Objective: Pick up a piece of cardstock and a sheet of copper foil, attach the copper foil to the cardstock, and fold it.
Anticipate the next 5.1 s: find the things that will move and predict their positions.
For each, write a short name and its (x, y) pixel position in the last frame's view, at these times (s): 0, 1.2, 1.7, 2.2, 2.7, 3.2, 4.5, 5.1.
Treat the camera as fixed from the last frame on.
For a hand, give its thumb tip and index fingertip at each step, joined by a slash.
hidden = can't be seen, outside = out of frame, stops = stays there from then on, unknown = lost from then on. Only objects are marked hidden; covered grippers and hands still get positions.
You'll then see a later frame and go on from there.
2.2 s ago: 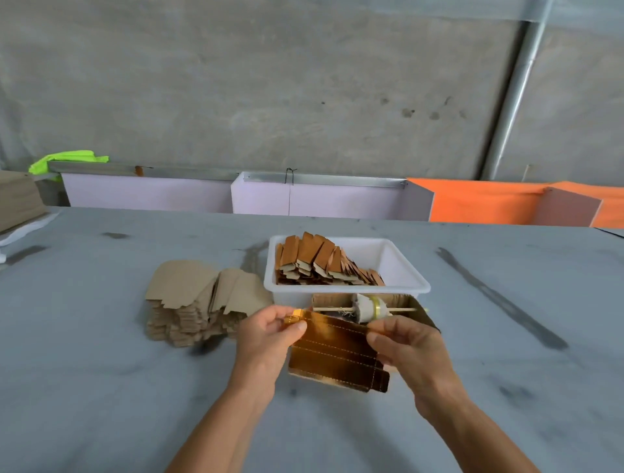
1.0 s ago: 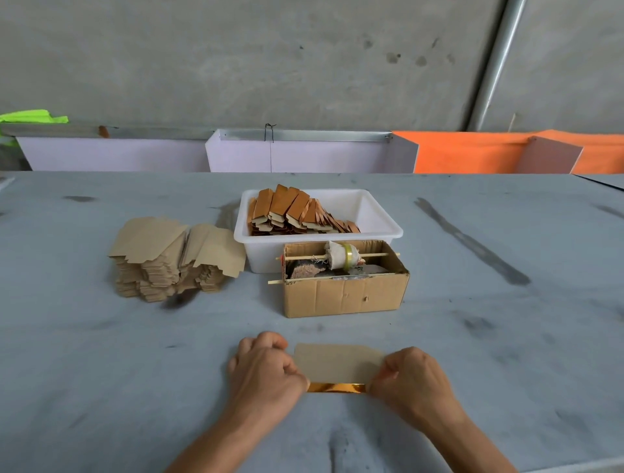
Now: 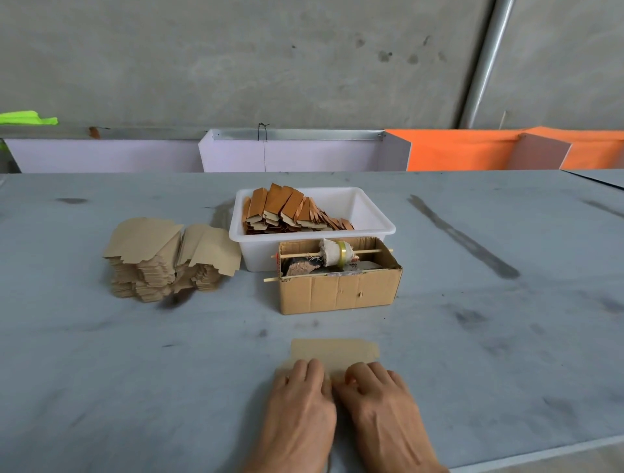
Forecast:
copper foil cardstock blank: (334, 356) (326, 364) (325, 366) (325, 364) (329, 365) (326, 370) (345, 302) (334, 303)
left hand: (322, 396)/(316, 411) (307, 351)/(306, 341) (300, 337)/(307, 341) (291, 376)/(297, 373) (298, 350)/(316, 322) (303, 336)/(288, 352) (290, 304)/(306, 293) (313, 311)/(312, 314)
right hand: (345, 390)/(342, 400) (342, 325)/(328, 321) (347, 337)/(342, 344) (368, 368)/(366, 373) (347, 345)/(336, 345) (359, 346)/(340, 336) (369, 315)/(363, 325) (367, 308)/(362, 310)

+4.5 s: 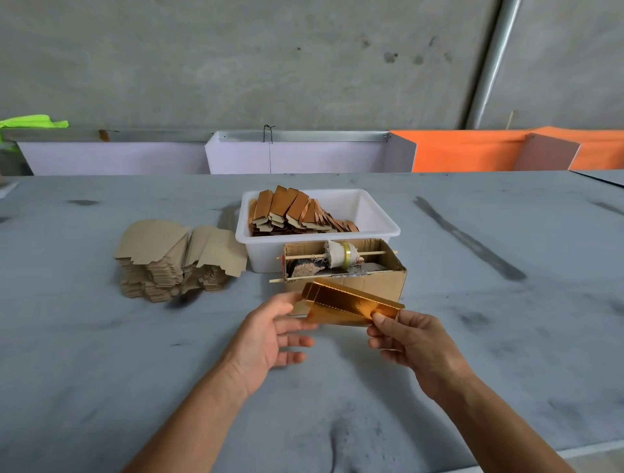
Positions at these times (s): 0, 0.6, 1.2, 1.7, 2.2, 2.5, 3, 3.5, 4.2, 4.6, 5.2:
copper foil cardstock blank: (349, 303) (338, 304) (335, 301) (335, 306) (333, 316) (339, 319) (357, 322) (354, 325) (348, 327) (346, 324) (327, 300)
left hand: (295, 305)/(311, 294) (318, 312)/(317, 315) (317, 308)/(314, 315) (315, 315)/(313, 310) (333, 331)/(304, 306) (334, 333)/(319, 317) (316, 311)/(331, 328) (336, 353)/(339, 333) (342, 346)/(339, 333) (326, 338)/(315, 318) (324, 305)/(319, 307)
right hand: (373, 316)/(368, 326) (371, 309)/(367, 312) (363, 310)/(362, 312) (361, 321)/(371, 317) (355, 327)/(383, 302) (348, 337)/(357, 329) (368, 334)/(367, 323) (356, 346)/(350, 329) (345, 339)/(352, 348) (355, 329)/(361, 330) (356, 304)/(353, 312)

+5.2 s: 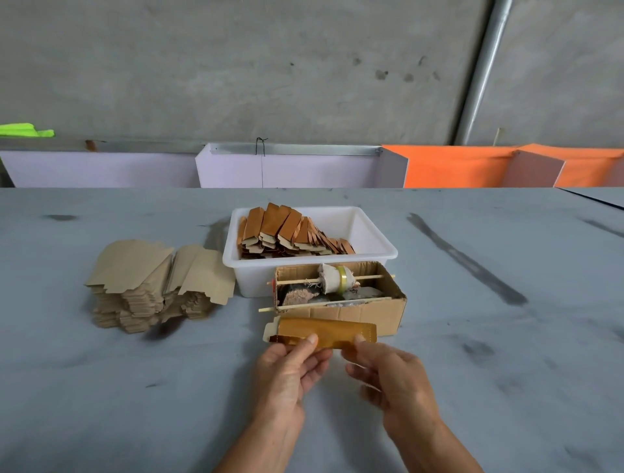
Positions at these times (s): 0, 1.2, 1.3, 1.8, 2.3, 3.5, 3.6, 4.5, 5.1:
small strip of clear tape: hidden hidden hidden hidden hidden (344, 311) (345, 311) (351, 324) (351, 328)
left hand: (318, 339)/(312, 340) (318, 335)/(315, 336) (318, 336)/(314, 336) (318, 335)/(316, 334) (321, 333)/(319, 333) (324, 328)/(322, 326) (323, 328)/(323, 325) (324, 331)/(321, 330) (322, 331)/(318, 331)
right hand: (353, 338)/(350, 347) (339, 293)/(353, 282) (339, 293)/(354, 281) (342, 294)/(355, 276) (352, 294)/(356, 281) (352, 309)/(363, 300) (352, 308)/(364, 301) (358, 317)/(362, 319) (363, 319)/(362, 323)

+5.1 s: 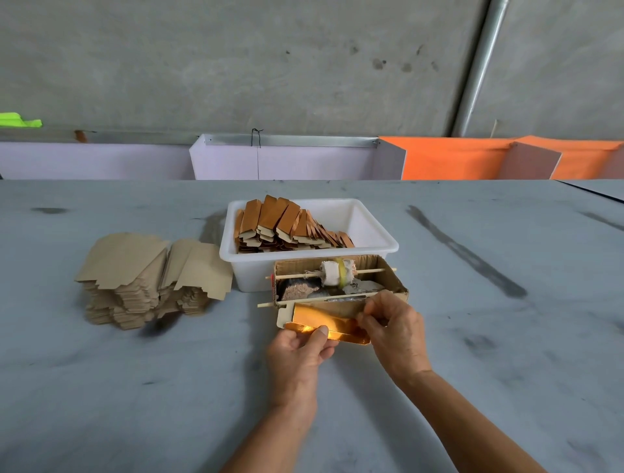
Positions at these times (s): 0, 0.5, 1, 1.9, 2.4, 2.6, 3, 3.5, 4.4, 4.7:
copper foil cardstock blank: (326, 323) (322, 325) (323, 329) (323, 330) (319, 333) (317, 335) (318, 324) (316, 318) (325, 324) (330, 330)
left hand: (323, 327)/(320, 327) (325, 329)/(324, 331) (328, 334)/(330, 333) (325, 336)/(330, 332) (330, 339)/(321, 334) (325, 336)/(313, 332) (323, 323)/(310, 323) (318, 314)/(305, 317) (328, 325)/(311, 327) (336, 336)/(323, 337)
right hand: (365, 314)/(364, 318) (346, 338)/(350, 335) (338, 347)/(336, 339) (335, 346)/(332, 336) (327, 349)/(329, 336) (324, 349)/(339, 323) (326, 339)/(355, 326) (322, 336)/(345, 319) (331, 346)/(338, 338) (334, 342)/(344, 352)

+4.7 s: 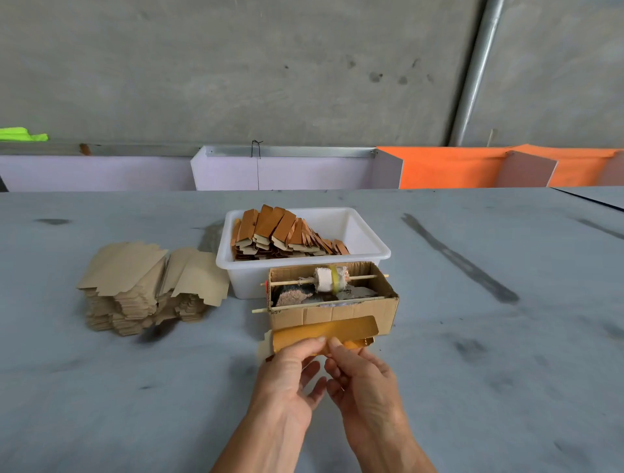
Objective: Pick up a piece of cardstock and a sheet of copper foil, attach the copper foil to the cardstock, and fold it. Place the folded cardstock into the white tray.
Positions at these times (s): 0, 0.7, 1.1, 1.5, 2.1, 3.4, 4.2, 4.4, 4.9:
copper foil cardstock blank: (321, 335) (324, 339) (330, 343) (323, 337) (302, 311) (309, 263) (327, 230) (324, 239) hidden
left hand: (327, 341)/(314, 341) (326, 350)/(322, 358) (307, 345)/(299, 338) (300, 349)/(285, 341) (292, 343)/(291, 340) (297, 273)/(298, 276) (284, 236)/(288, 232) (282, 238)/(288, 232) (201, 299)/(203, 285)
right hand: (324, 346)/(333, 354) (320, 348)/(335, 348) (329, 347)/(342, 346) (332, 337)/(344, 338) (327, 327)/(321, 322) (307, 262)/(307, 269) (337, 237)/(338, 234) (343, 242)/(341, 239) (200, 258)/(196, 251)

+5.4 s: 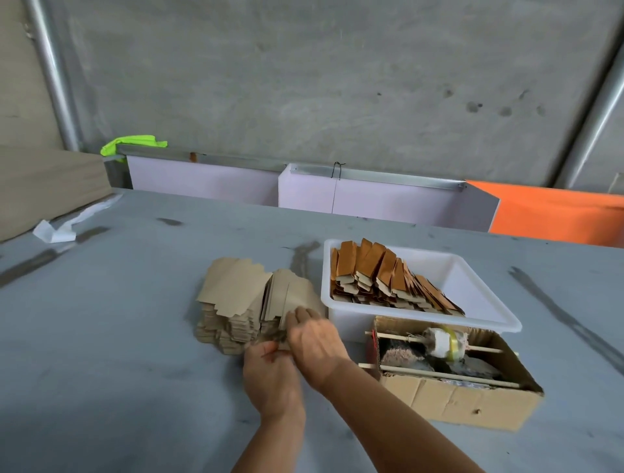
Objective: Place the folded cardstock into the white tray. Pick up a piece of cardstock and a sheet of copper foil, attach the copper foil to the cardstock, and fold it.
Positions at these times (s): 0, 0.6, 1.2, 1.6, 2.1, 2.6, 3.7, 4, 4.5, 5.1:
copper foil cardstock blank: (302, 297) (305, 300) (331, 303) (403, 401) outside outside outside outside outside outside
left hand: (287, 357)/(288, 339) (283, 358)/(281, 343) (287, 305)/(257, 297) (369, 349)/(365, 346) outside outside outside outside (415, 468)/(411, 456) (414, 466)/(407, 455)
right hand: (292, 330)/(289, 315) (320, 356)/(313, 346) (358, 280)/(353, 291) (441, 380)/(443, 375) outside outside outside outside outside outside/(444, 442)

